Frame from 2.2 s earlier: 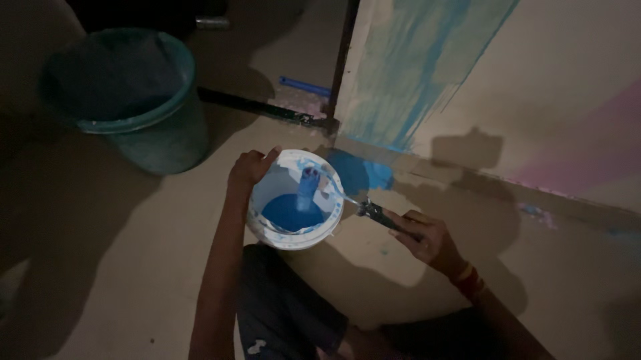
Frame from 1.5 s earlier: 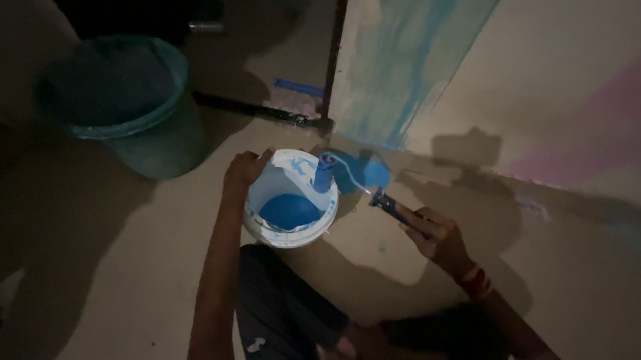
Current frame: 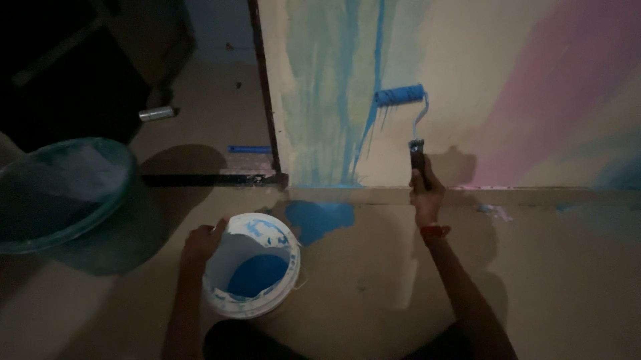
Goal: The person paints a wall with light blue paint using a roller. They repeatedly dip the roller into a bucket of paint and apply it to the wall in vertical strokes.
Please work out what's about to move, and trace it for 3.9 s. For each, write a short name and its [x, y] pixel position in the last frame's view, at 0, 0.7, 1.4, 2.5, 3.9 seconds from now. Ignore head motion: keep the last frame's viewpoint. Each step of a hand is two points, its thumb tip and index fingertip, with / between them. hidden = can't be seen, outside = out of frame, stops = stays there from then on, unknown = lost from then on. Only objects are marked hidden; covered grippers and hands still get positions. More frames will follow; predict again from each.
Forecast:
small blue paint roller with black handle: [416, 143] [416, 121] [410, 112] [394, 118] [385, 157]
right hand: [414, 170]/[424, 155] [414, 147]/[423, 131] [408, 143]/[421, 123] [393, 149]/[392, 149] [382, 177]/[384, 183]

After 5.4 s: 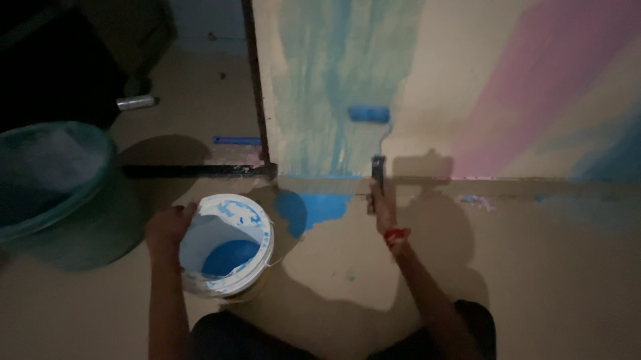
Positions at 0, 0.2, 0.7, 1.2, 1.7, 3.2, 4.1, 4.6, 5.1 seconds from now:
small blue paint roller with black handle: [378, 158] [365, 190] [359, 202] [371, 149] [361, 143] [343, 154] [304, 211] [302, 184] [298, 164]
white bucket of blue paint: [225, 245] [228, 243] [230, 245] [232, 244] [232, 244] [236, 245] [240, 246] [242, 247] [237, 246]
left hand: [197, 200]/[184, 212] [197, 198]/[186, 214] [200, 198]/[188, 212] [197, 202]/[189, 218] [198, 200]/[189, 214] [201, 201]/[192, 218] stops
right hand: [369, 178]/[367, 184] [357, 202]/[357, 211] [351, 212]/[353, 222] [366, 167]/[368, 179] [356, 162]/[354, 172] [338, 175]/[339, 186] [298, 218]/[298, 231] [298, 196]/[300, 214] [289, 182]/[289, 193]

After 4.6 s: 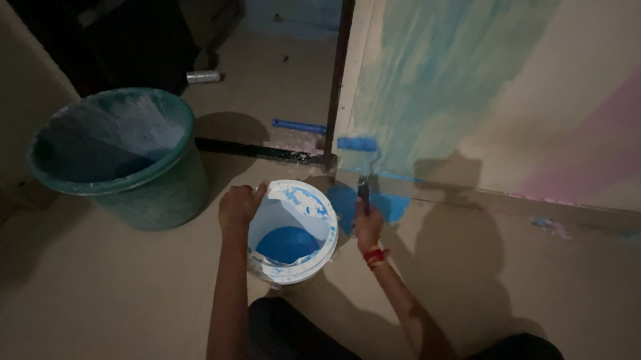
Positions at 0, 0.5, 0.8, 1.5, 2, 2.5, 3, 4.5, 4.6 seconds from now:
small blue paint roller with black handle: [363, 180] [363, 159] [368, 144] [374, 127] [422, 9] outside [394, 86] [527, 37] [554, 40]
white bucket of blue paint: [290, 232] [286, 230] [285, 227] [288, 226] [287, 227] [285, 223] [284, 223] [278, 225] [278, 225]
left hand: [265, 183]/[249, 198] [262, 179]/[247, 196] [263, 178]/[248, 193] [265, 176]/[249, 192] [262, 176]/[246, 195] [261, 172]/[246, 190] [261, 172]/[248, 184] [256, 171]/[242, 184] [257, 171]/[241, 184]
right hand: [357, 192]/[355, 210] [351, 176]/[348, 187] [360, 166]/[359, 180] [364, 150]/[364, 163] [403, 54]/[401, 70] [410, 41]/[405, 53] [381, 114]/[379, 126] [468, 86]/[487, 75] [501, 85]/[508, 86]

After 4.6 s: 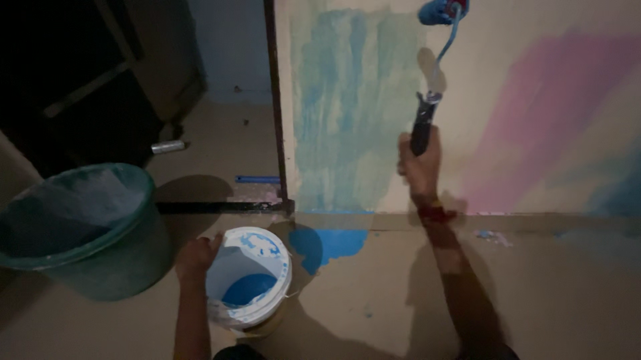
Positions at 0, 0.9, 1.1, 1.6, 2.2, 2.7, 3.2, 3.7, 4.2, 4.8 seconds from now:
small blue paint roller with black handle: [429, 98] [409, 126] [404, 179] [412, 112] [389, 219] [403, 159] [391, 225] [422, 158] [398, 218] [392, 245]
white bucket of blue paint: [247, 277] [234, 285] [234, 285] [235, 286] [234, 285] [235, 286] [240, 287] [245, 290] [246, 287] [237, 288]
left hand: [222, 228]/[209, 243] [214, 234]/[202, 248] [211, 235]/[199, 252] [217, 236]/[202, 245] [216, 234]/[200, 245] [215, 235]/[199, 247] [218, 237]/[207, 253] [219, 240]/[208, 263] [221, 239]/[209, 260] [215, 238]/[199, 247]
right hand: [402, 133]/[410, 132] [399, 154]/[418, 148] [397, 201]/[411, 197] [404, 145]/[420, 141] [380, 236]/[394, 228] [396, 185]/[409, 183] [382, 238]/[393, 235] [413, 181]/[425, 184] [388, 230]/[398, 219] [386, 257]/[396, 258]

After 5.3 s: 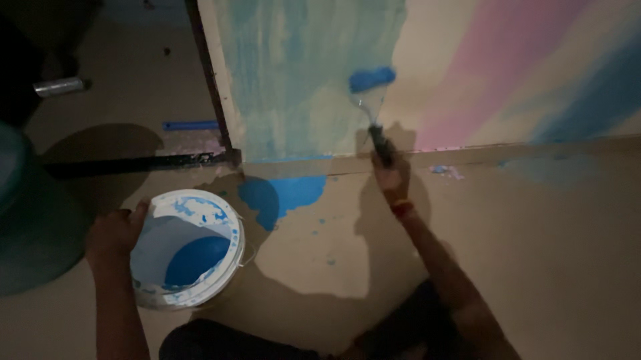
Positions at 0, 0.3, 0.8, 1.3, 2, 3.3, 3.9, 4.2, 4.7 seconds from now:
small blue paint roller with black handle: [375, 128] [372, 111] [355, 169] [351, 188] [365, 137] [357, 179] [324, 191] [354, 189] [319, 188]
white bucket of blue paint: [186, 249] [187, 250] [184, 251] [174, 256] [187, 248] [187, 250] stops
left hand: [145, 198]/[132, 220] [148, 198]/[133, 217] [141, 200]/[130, 221] [135, 204]/[124, 230] [145, 198]/[130, 220] [145, 202]/[134, 224] [142, 199]/[131, 215] [140, 204]/[129, 232] [142, 199]/[130, 221]
right hand: [373, 151]/[381, 138] [369, 137]/[381, 122] [348, 188]/[359, 175] [346, 204]/[357, 195] [360, 158]/[369, 146] [349, 192]/[354, 190] [321, 204]/[330, 197] [351, 194]/[356, 201] [317, 200]/[324, 200]

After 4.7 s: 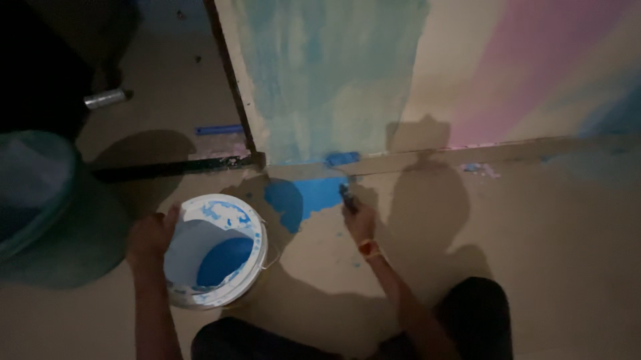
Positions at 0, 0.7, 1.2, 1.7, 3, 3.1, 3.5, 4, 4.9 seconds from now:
small blue paint roller with black handle: [344, 187] [373, 179] [352, 173] [378, 75] [372, 48] [372, 35] [377, 61] [379, 62] [377, 112]
white bucket of blue paint: [215, 251] [222, 245] [223, 244] [224, 242] [219, 245] [220, 243] [224, 241] [225, 241] [227, 236]
left hand: [177, 201]/[167, 221] [181, 198]/[168, 213] [183, 200]/[172, 214] [182, 197]/[172, 211] [178, 198]/[167, 215] [180, 199]/[173, 226] [184, 196]/[172, 216] [185, 196]/[176, 219] [194, 194]/[175, 213]
right hand: [342, 199]/[349, 199] [367, 192]/[375, 187] [350, 189]/[356, 185] [378, 107]/[392, 86] [370, 87]/[387, 64] [370, 77]/[386, 54] [377, 99]/[392, 76] [379, 95]/[395, 71] [378, 137]/[386, 119]

